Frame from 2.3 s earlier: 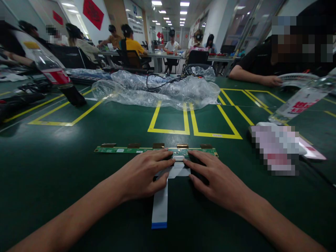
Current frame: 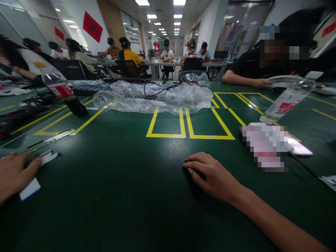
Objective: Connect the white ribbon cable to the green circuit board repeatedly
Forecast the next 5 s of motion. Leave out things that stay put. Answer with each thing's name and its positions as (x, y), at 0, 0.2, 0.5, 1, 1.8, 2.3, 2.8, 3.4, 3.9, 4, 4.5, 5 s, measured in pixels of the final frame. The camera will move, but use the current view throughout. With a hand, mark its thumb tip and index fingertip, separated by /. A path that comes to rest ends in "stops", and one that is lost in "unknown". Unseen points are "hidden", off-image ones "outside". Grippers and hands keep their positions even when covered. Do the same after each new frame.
white ribbon cable: hidden hidden (123, 182) (155, 198) (162, 196) (164, 199) (167, 199) (165, 199) (165, 196) (166, 196) (167, 196) (163, 192)
long green circuit board: (29, 149) (29, 149) (29, 149) (29, 149) (29, 149) (29, 149) (79, 145) (136, 141) (148, 151) (147, 151) (150, 155) (149, 157)
right hand: (191, 170)/(182, 166) (191, 170)/(182, 167) (190, 170)/(182, 167) (186, 183)/(176, 176) (186, 185)/(176, 179) (185, 198)/(170, 179) (186, 196)/(171, 180) (186, 198)/(170, 180) (185, 194)/(171, 176) (186, 194)/(171, 175) (186, 194)/(171, 174) (182, 192)/(171, 170)

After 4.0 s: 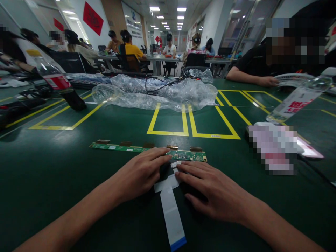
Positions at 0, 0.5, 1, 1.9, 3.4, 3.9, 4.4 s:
white ribbon cable: (168, 198) (169, 199) (164, 193) (161, 194) (92, 163) (74, 168) (55, 174)
long green circuit board: (149, 150) (152, 154) (150, 156) (148, 157) (81, 145) (50, 146) (16, 148)
left hand: (156, 168)/(171, 157) (156, 171)/(172, 158) (158, 175)/(174, 160) (159, 176)/(175, 163) (100, 146)/(102, 141) unknown
right hand: (189, 197)/(174, 176) (189, 196)/(174, 174) (185, 194)/(173, 171) (195, 178)/(181, 163) (193, 182)/(180, 167) stops

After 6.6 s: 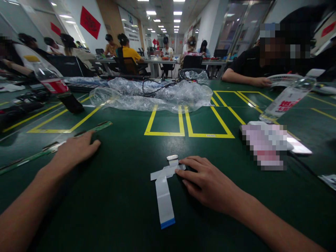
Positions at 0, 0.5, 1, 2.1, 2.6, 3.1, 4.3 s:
white ribbon cable: (163, 188) (163, 188) (162, 188) (160, 187) (160, 187) (157, 186) (156, 184)
long green circuit board: (57, 147) (136, 146) (141, 147) (146, 151) stops
left hand: (101, 137)/(100, 132) (157, 166)/(166, 148) (144, 158)/(157, 149) (161, 172)/(171, 154) (157, 173)/(172, 160) (155, 170)/(171, 159) (159, 164)/(168, 154)
right hand: (187, 182)/(174, 172) (186, 180)/(174, 172) (186, 181)/(174, 171) (180, 193)/(169, 167) (185, 177)/(175, 158) (188, 177)/(176, 162) (189, 169)/(179, 159)

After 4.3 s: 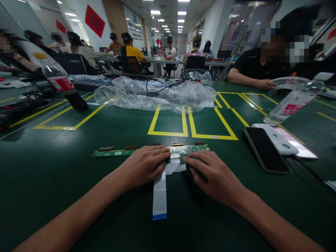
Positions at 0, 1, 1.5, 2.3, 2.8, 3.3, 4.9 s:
white ribbon cable: (160, 184) hidden hidden (127, 180) (163, 187) (164, 187) (171, 185)
long green circuit board: (152, 150) hidden hidden (30, 141) (30, 141) (30, 141) hidden
right hand: (194, 170)/(183, 160) (194, 171)/(184, 167) (194, 173)/(183, 170) (192, 174)/(182, 170) (189, 179)/(179, 170) (185, 186)/(174, 176) (188, 190)/(176, 175)

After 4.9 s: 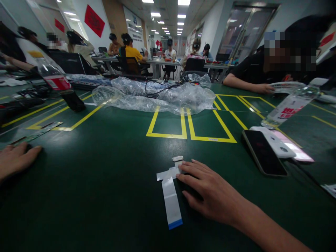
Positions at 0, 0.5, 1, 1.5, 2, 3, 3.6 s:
white ribbon cable: (169, 189) (166, 188) (164, 195) (163, 194) (161, 189) stops
long green circuit board: hidden (75, 148) (154, 150) (158, 150) stops
right hand: (187, 194)/(175, 179) (184, 198)/(174, 178) (183, 201)/(172, 183) (185, 198)/(172, 180) (184, 191)/(171, 174) (192, 174)/(182, 162) (192, 174)/(183, 160)

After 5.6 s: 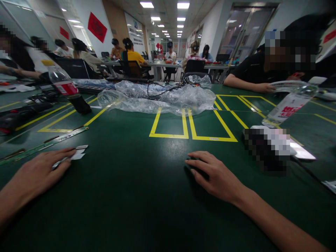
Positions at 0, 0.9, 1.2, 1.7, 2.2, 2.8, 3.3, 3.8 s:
white ribbon cable: (59, 164) (168, 189) (169, 189) (169, 187) (169, 187) (170, 189) (169, 188) (165, 189)
long green circuit board: (45, 146) (45, 146) (45, 146) (50, 145) (89, 146) (149, 148) (151, 151) (151, 152)
left hand: (68, 159)/(72, 152) (173, 176)/(177, 170) (171, 172)/(176, 166) (98, 134)/(92, 139) unknown
right hand: (194, 172)/(185, 163) (189, 182)/(178, 169) (189, 183)/(177, 168) (190, 185)/(178, 168) (190, 185)/(178, 169) (189, 185)/(177, 172) (189, 184)/(177, 170) (187, 186)/(174, 170)

